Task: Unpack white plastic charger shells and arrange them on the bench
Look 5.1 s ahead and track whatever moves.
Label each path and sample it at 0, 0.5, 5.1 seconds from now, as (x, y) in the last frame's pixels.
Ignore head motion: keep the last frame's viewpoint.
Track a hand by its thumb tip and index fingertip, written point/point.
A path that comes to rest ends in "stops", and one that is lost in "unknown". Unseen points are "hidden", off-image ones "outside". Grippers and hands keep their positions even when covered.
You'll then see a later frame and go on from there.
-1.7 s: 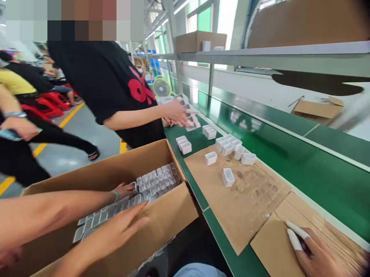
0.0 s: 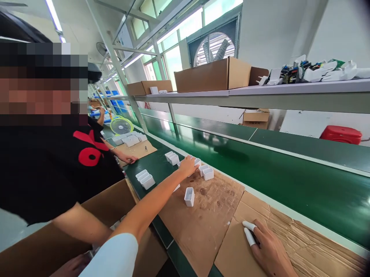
bunch of white charger shells: (192, 163) (200, 185) hidden
left hand: (198, 165)/(195, 161) (201, 196)/(197, 179) (131, 223)/(116, 238)

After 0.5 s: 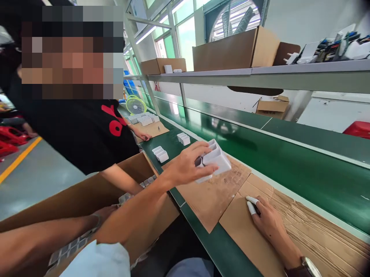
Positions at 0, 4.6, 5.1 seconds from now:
bunch of white charger shells: hidden (146, 188) (165, 189)
left hand: (215, 167)/(212, 153) (150, 186)/(139, 195) unknown

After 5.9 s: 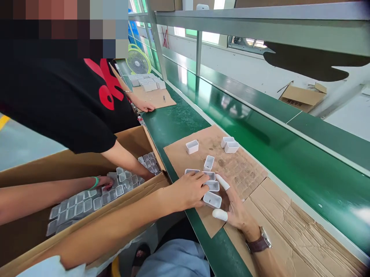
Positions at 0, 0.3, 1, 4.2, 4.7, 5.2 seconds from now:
bunch of white charger shells: (207, 187) (201, 186) (183, 166) hidden hidden hidden
left hand: (204, 204)/(205, 191) (192, 202)/(202, 174) (182, 173)/(185, 157) (93, 209)/(89, 209) (77, 234)/(66, 233) (116, 176)/(111, 182)

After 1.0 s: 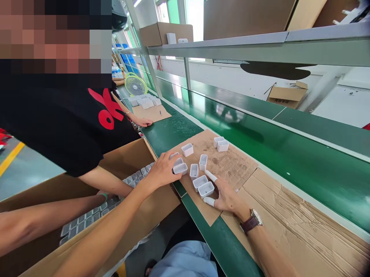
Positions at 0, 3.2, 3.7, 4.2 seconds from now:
left hand: (180, 173)/(181, 159) (102, 219)/(98, 220) (87, 246)/(77, 246) (122, 182)/(117, 190)

